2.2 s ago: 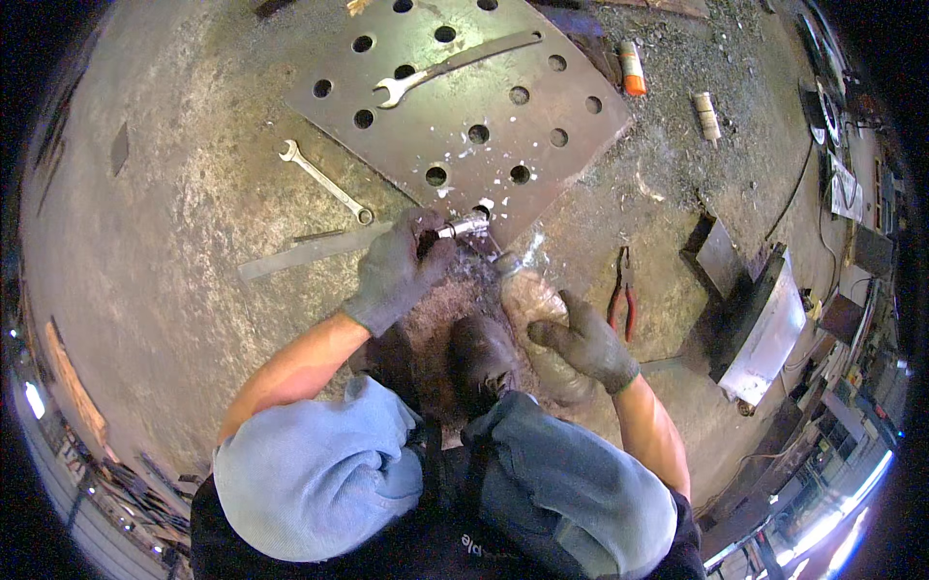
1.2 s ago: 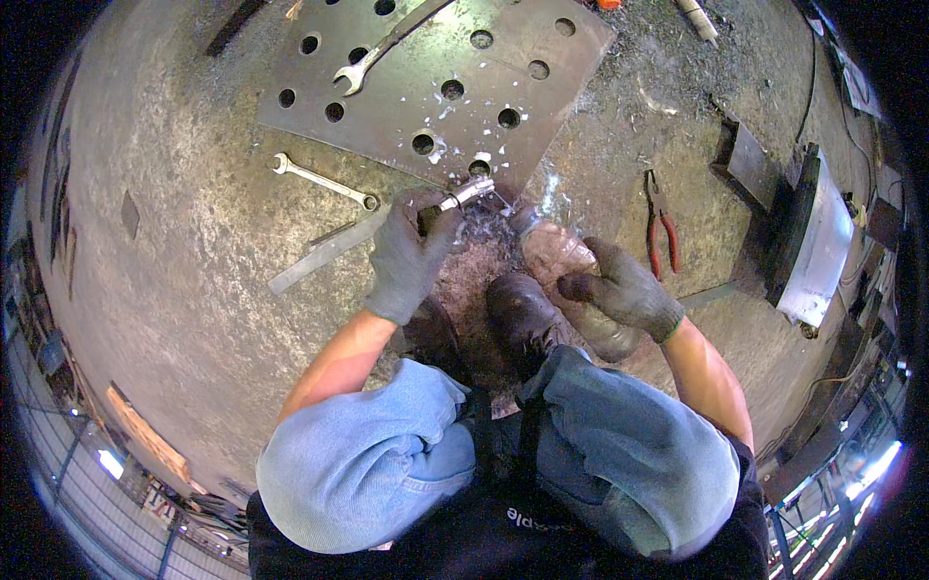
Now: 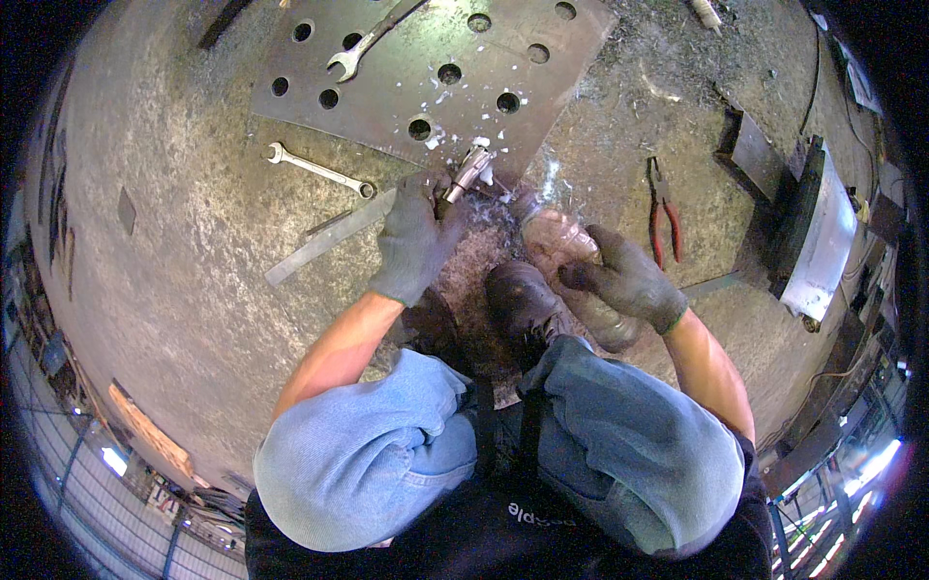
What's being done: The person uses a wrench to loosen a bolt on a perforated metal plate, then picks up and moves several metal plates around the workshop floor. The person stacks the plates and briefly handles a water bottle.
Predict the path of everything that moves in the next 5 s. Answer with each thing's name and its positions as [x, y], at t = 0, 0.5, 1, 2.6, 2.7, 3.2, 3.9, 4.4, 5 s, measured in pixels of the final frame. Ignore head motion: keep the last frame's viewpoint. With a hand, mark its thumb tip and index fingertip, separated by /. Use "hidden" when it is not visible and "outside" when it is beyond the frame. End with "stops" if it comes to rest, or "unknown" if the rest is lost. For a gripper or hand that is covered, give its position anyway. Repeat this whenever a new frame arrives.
left hand: [459, 200]/[437, 181] [463, 198]/[464, 211] [464, 201]/[476, 211] [461, 195]/[450, 193] stops

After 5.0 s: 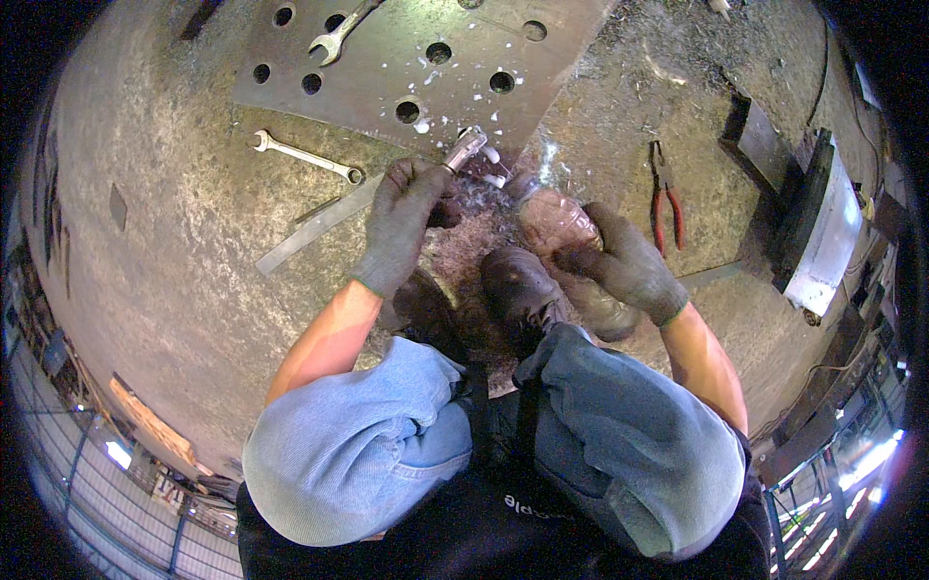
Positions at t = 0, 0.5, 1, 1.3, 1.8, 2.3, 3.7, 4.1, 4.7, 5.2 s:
shiny cylindrical metal cutter bit: [464, 151] [462, 151] [458, 162] [461, 155] [460, 156] [461, 161] [351, 146] [354, 185] [346, 201] [356, 206]
dirty plastic squeeze bottle: [572, 255] [569, 255] [569, 254] [567, 262] [569, 253] [569, 254] [736, 139] stops
red-handled pliers: [663, 193] [663, 193] [663, 193] [663, 193] [663, 193] [663, 193] [663, 193] [666, 209] [641, 226] [781, 290]
left hand: [438, 173]/[443, 178] [439, 170]/[451, 182] [430, 177]/[454, 198] [437, 171]/[461, 199] [453, 183]/[448, 201] [452, 183]/[448, 209] [329, 176]/[350, 186] [338, 202]/[334, 210] [332, 213]/[326, 205] [338, 218]/[341, 216]
right hand: [563, 258]/[572, 213] [564, 260]/[575, 214] [561, 258]/[573, 217] [560, 267]/[569, 223] [563, 258]/[575, 215] [561, 257]/[572, 219] [687, 193]/[688, 189] [680, 202]/[686, 211] [634, 234]/[627, 247] [782, 289]/[754, 299]

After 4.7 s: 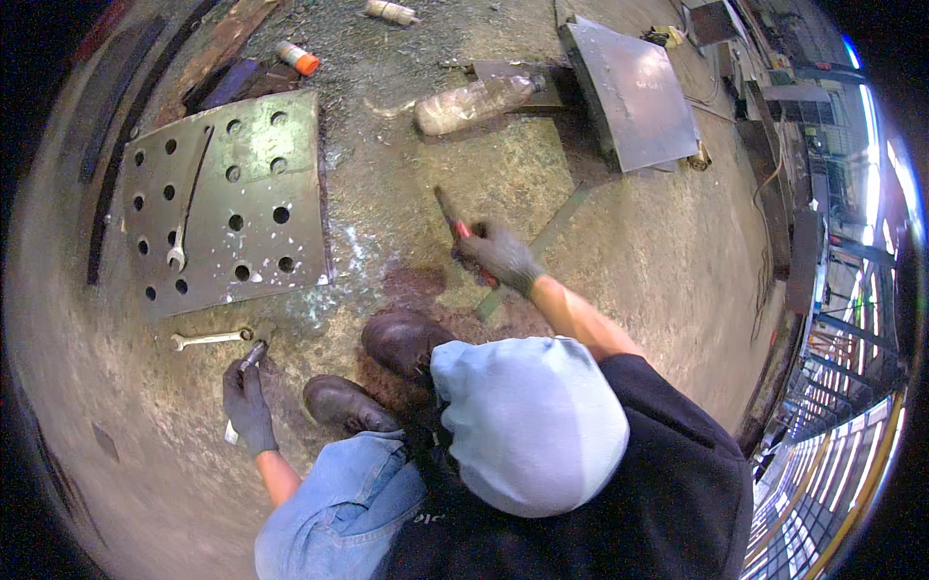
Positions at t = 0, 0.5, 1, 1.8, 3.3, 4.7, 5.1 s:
shiny cylindrical metal cutter bit: [254, 355] [263, 356] [266, 363] [278, 396] [318, 370] [280, 349] [246, 354]
red-handled pliers: [459, 228] [598, 165] [633, 103] stops
thin metal rod: [237, 373] [237, 373] [237, 373] [237, 373] [343, 325] [315, 281] [311, 326]
left hand: [249, 369]/[244, 366] [254, 370]/[258, 368] [264, 381]/[264, 376] [251, 391]/[260, 388] [284, 343]/[293, 331] [273, 347]/[300, 324] [233, 354]/[254, 328]
right hand: [463, 237]/[470, 250] [600, 164]/[594, 194] [497, 297]/[491, 281] [379, 283]/[373, 272] [337, 346]/[354, 344] [321, 319]/[339, 322] [317, 352]/[340, 339]

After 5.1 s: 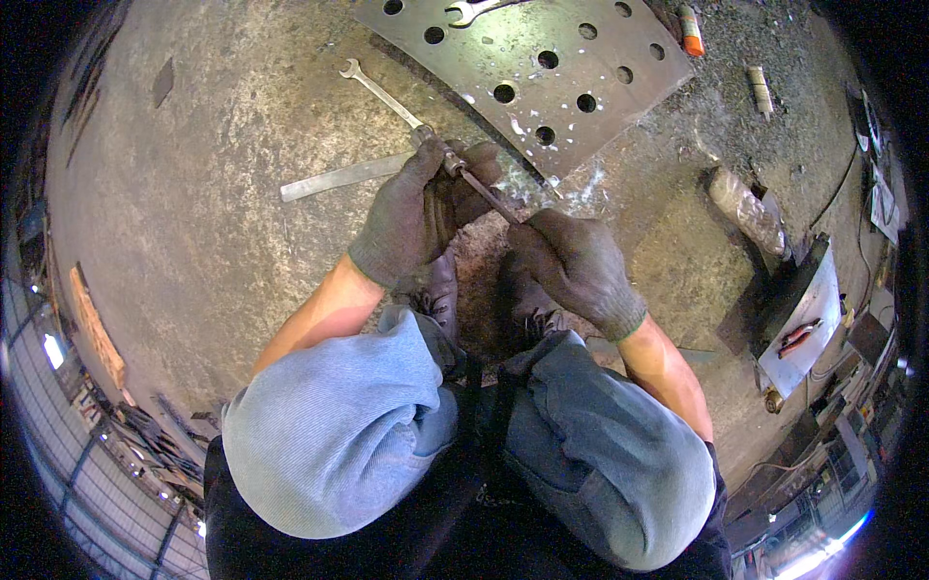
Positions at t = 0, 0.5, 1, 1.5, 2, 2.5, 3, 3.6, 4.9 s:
shiny cylindrical metal cutter bit: [441, 154] [486, 186] [490, 216] [508, 248] [511, 223] [517, 206] [509, 206] [508, 205] [452, 178]
left hand: [433, 140]/[473, 145] [493, 198]/[506, 190] [494, 222]/[518, 219] [516, 246]/[521, 253] [505, 232]/[531, 218] [484, 233]/[488, 236] [481, 209]/[477, 222] [478, 200]/[481, 226] [457, 188]/[462, 140]
right hand: [521, 235]/[535, 244] [510, 247]/[513, 215] [489, 266]/[486, 199] [500, 272]/[501, 211] [529, 204]/[501, 210] [546, 191]/[524, 188] [540, 197]/[534, 195] [544, 201]/[532, 197] [594, 161]/[582, 160]

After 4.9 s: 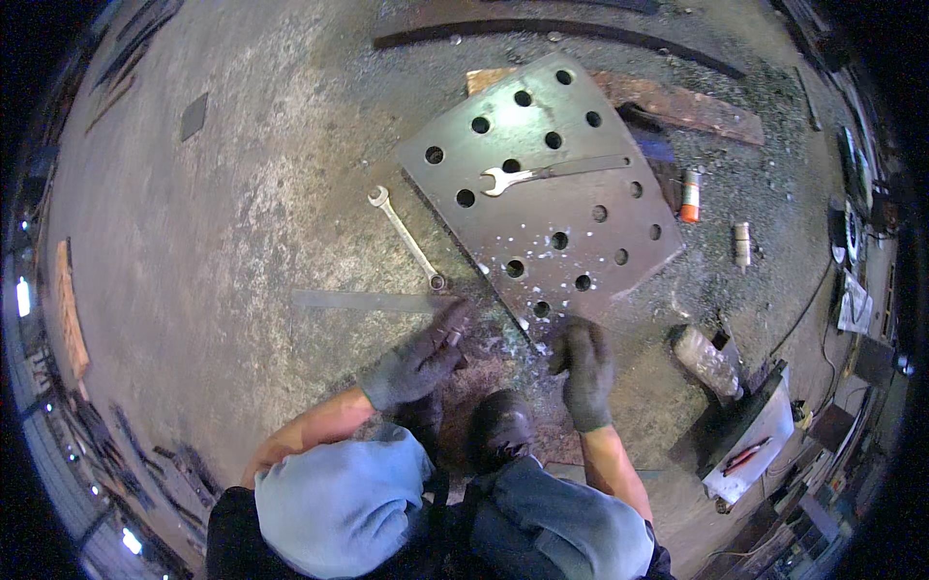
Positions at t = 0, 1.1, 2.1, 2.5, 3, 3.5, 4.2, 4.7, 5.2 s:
left hand: [458, 345]/[470, 303] outside [156, 573]/outside unknown
right hand: [577, 332]/[566, 325] [838, 495]/[806, 505] unknown

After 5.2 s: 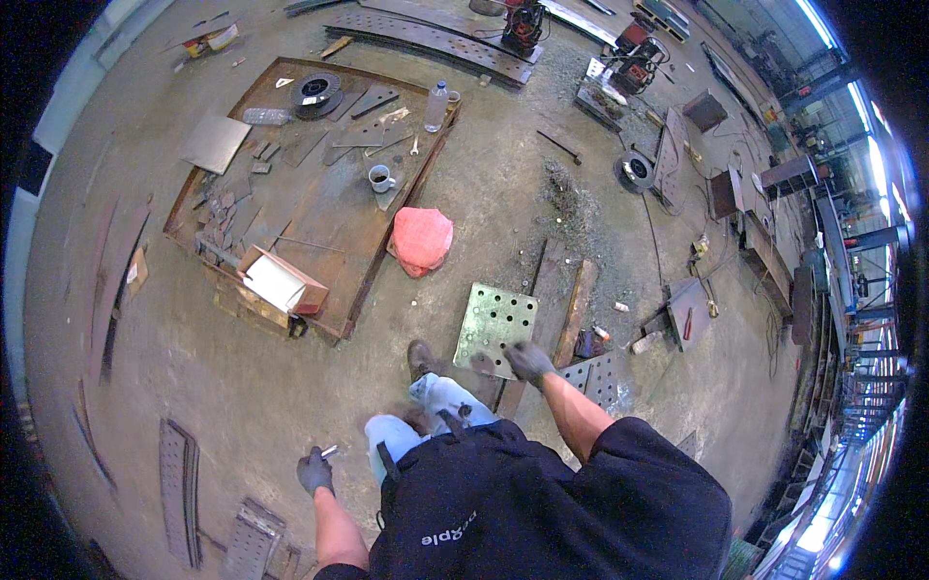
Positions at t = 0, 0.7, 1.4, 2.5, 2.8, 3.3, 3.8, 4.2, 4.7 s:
shiny cylindrical metal cutter bit: [328, 452] [315, 334] [393, 189] [434, 173] [432, 116] [428, 79] [453, 44] [466, 24] [481, 31]
left hand: [317, 448]/[321, 460] [315, 329]/[316, 337] [391, 185]/[378, 190] [429, 169]/[431, 176] [426, 113]/[422, 120] [422, 75]/[429, 80] [443, 41]/[448, 44] [461, 21]/[465, 25] [476, 27]/[479, 33]
right hand: [508, 353]/[514, 356] [545, 365]/[546, 370] [524, 380]/[529, 380] [614, 229]/[615, 230] [611, 115]/[611, 122] [589, 78]/[591, 85] [557, 12]/[562, 16] [539, 12]/[546, 20] [539, 12]/[547, 21]

